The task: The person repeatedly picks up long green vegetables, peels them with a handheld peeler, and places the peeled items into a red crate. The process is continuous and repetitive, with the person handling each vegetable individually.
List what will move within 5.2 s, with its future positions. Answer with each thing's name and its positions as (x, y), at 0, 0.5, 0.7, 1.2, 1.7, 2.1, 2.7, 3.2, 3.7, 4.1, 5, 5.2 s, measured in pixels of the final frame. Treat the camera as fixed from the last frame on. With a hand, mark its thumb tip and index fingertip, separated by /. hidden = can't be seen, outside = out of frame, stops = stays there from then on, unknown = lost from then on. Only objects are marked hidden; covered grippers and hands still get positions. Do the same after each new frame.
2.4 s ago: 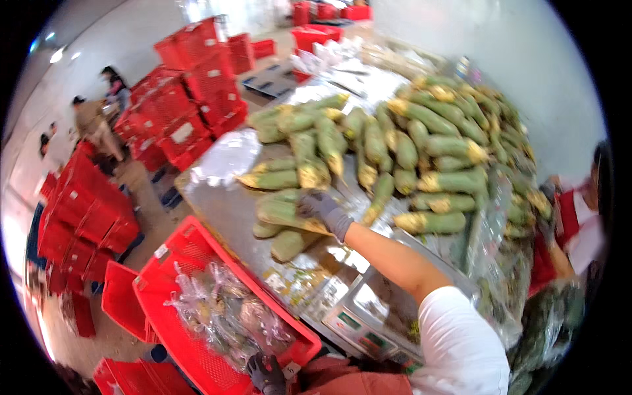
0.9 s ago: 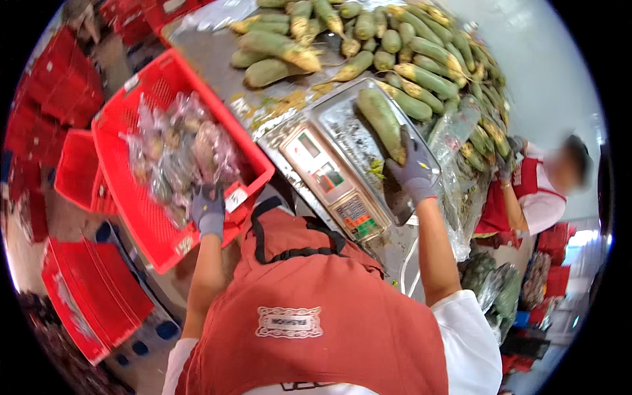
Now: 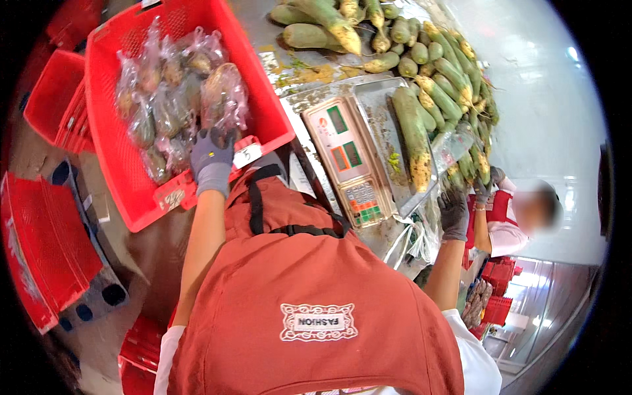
green radish with blunt yellow tip: (412, 136) (397, 127) (402, 127) (417, 172) (431, 190) (438, 194) (452, 195) (461, 186) (458, 170) (444, 176) outside outside
left hand: (232, 131)/(218, 134) (213, 137)/(203, 136) (238, 98)/(231, 92) (435, 90)/(444, 107) (449, 111)/(452, 122) (470, 141)/(468, 124) (475, 149)/(463, 144) (454, 112)/(447, 145) (427, 138)/(425, 163) (420, 182)/(429, 177) (262, 151)/(239, 135) (267, 148)/(244, 132)
right hand: (460, 193)/(454, 186) (401, 170)/(428, 154) (415, 164)/(429, 150) (472, 214)/(458, 194) (473, 245)/(474, 215) (472, 245)/(474, 219) (480, 249)/(485, 225) (491, 251)/(499, 224) (506, 217)/(521, 193) (485, 222)/(502, 185) outside (322, 15)/(325, 5)

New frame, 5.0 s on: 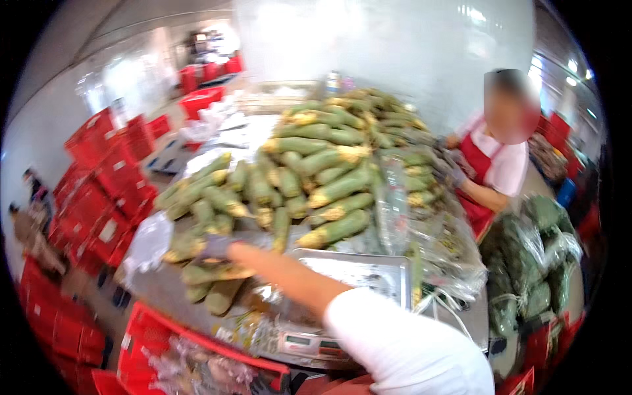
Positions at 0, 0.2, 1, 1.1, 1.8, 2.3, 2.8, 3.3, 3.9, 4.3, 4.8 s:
green radish with blunt yellow tip: (190, 247) (192, 242) (205, 241) stops
green radish with muddy top: (416, 272) (416, 272) (416, 272) (416, 272) (438, 282) (342, 288) (350, 286) (350, 286) (341, 283) (390, 317) (452, 308)
left hand: (288, 373)/(266, 375) (288, 372)/(266, 373) (273, 371)/(264, 375) (270, 370)/(262, 376) (267, 372)/(260, 377) (268, 371)/(261, 378) (282, 367)/(273, 373) (284, 365)/(276, 373) (276, 369)/(262, 370) (387, 333)/(361, 296) (446, 312)/(440, 280)
right hand: (197, 264)/(204, 242) (214, 257)/(207, 244) (439, 300)/(439, 296) (421, 306)/(429, 297) (448, 303)/(433, 289) (359, 306)/(355, 275) (437, 278)/(431, 276) (427, 281)/(420, 281) (364, 298)/(365, 271) (407, 310)/(423, 290) (444, 320)/(464, 298)

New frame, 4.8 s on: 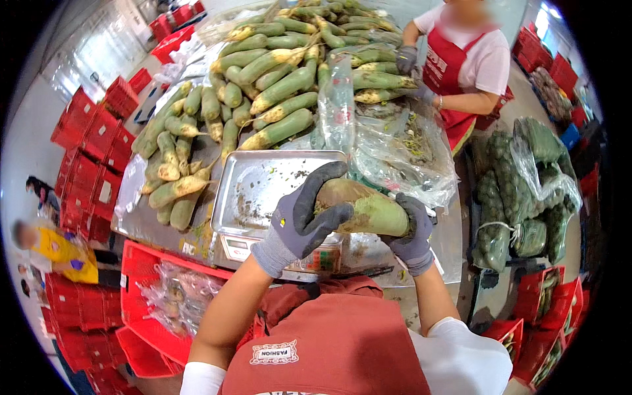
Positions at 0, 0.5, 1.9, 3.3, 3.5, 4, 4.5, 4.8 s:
green radish with muddy top: (362, 208) (381, 203) (302, 161) (267, 214) (273, 214) (315, 215) (333, 213) (342, 215)
black-handled knife: (370, 271) (370, 271) (370, 271) (433, 134) (393, 180) (366, 211) (387, 195) (389, 197)
left hand: (344, 211)/(338, 170) (375, 181)/(365, 166) (217, 161)/(248, 135) (247, 230)/(276, 176) (266, 216)/(270, 180) (325, 257)/(309, 182) (336, 255)/(324, 179) (347, 255)/(334, 180)
right hand: (380, 228)/(401, 202) (378, 242)/(401, 212) (363, 277)/(355, 263) (456, 164)/(452, 123) (415, 184)/(380, 163) (376, 215)/(366, 205) (380, 213)/(380, 194) (372, 210)/(388, 189)

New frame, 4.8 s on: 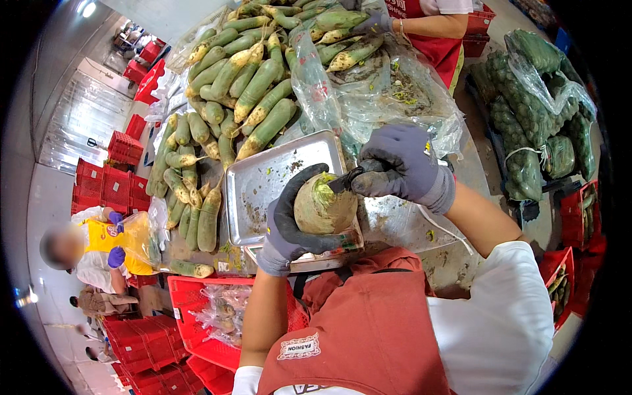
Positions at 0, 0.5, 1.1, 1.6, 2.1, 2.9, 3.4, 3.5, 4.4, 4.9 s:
green radish with muddy top: (325, 204) (310, 188) (330, 201) (311, 191) (310, 192) (303, 187) (300, 194) (298, 196) (305, 204) (304, 206)
black-handled knife: (350, 180) (370, 227) (356, 169) (342, 160) (340, 171) (334, 184) (329, 177) (321, 168) (318, 145) (324, 157)
left hand: (342, 244)/(313, 168) (326, 218)/(297, 160) (359, 234)/(306, 164) (349, 219)/(281, 159) (353, 214)/(279, 161) (344, 212)/(270, 162) (310, 226)/(273, 160) (298, 235)/(279, 159) (277, 191)/(287, 155) (285, 182)/(293, 157)
right hand: (355, 190)/(370, 160) (389, 237)/(379, 196) (362, 179)/(373, 177) (350, 171)/(364, 172) (346, 188)/(369, 177) (339, 193)/(357, 189) (332, 186)/(353, 171) (327, 188)/(351, 171) (328, 167)/(352, 133) (331, 175)/(357, 143)

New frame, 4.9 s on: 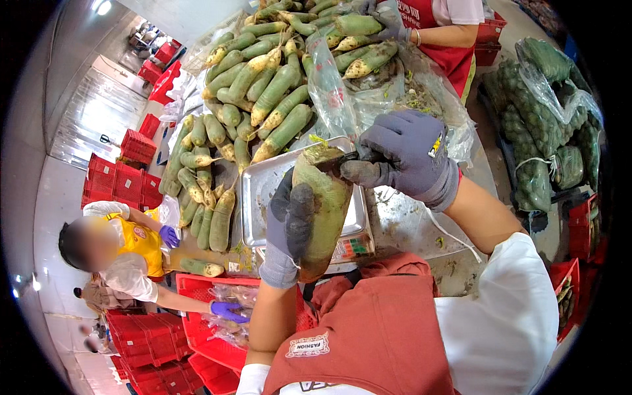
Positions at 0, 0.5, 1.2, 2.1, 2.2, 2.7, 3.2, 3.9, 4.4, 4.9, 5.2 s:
green radish with muddy top: (321, 207) (307, 198) (289, 200) (261, 241) (255, 247) (200, 207) (196, 214) stops
black-handled knife: (343, 160) (338, 183) (371, 179) hidden hidden hidden hidden hidden (412, 201) stops
left hand: (305, 182)/(312, 160) (268, 165)/(308, 149) (226, 169)/(281, 144) (234, 248)/(242, 231) (256, 275)/(254, 270) (294, 326)/(294, 333) (297, 324)/(300, 332) (285, 319)/(292, 325) (278, 323)/(284, 330) (279, 323)/(285, 330) (279, 323)/(280, 328)
right hand: (349, 177)/(373, 148) (343, 187)/(365, 165) (365, 180)/(373, 176) (285, 249)/(290, 237) (277, 235)/(286, 240) (203, 205)/(210, 205) (212, 217)/(209, 192) (289, 261)/(278, 251) (395, 232)/(394, 229) (386, 231)/(392, 220) (394, 231)/(401, 221)

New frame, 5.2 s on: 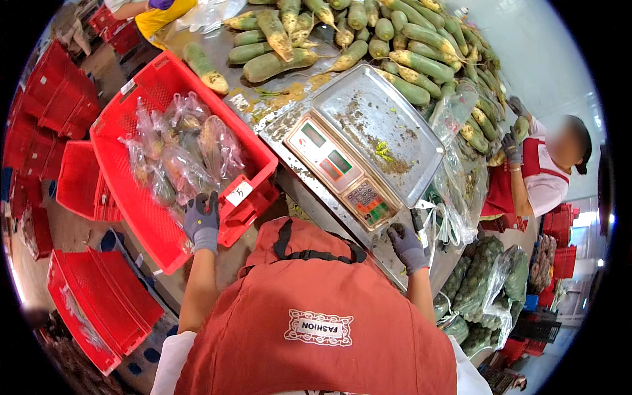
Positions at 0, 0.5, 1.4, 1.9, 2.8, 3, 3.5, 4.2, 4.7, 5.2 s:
dirty green radish with thin root: hidden (474, 138) (474, 138) (477, 148) (459, 149) (403, 102) (380, 115) (394, 113) (389, 113) (379, 113)
left hand: (215, 196)/(206, 200) (216, 204)/(205, 201) (240, 166)/(230, 172) (229, 174)/(219, 182) (210, 192)/(204, 206) (210, 192)/(204, 204) (215, 189)/(207, 200) (216, 192)/(210, 205) (213, 195)/(206, 209) (230, 158)/(226, 151)
right hand: (390, 230)/(393, 228) (374, 237)/(379, 241) (451, 133)/(453, 134) (455, 158)/(455, 160) (519, 88)/(511, 89) (503, 82)/(489, 80) (453, 180)/(446, 179) (411, 230)/(409, 224) (401, 136)/(414, 122) (388, 146)/(408, 120)

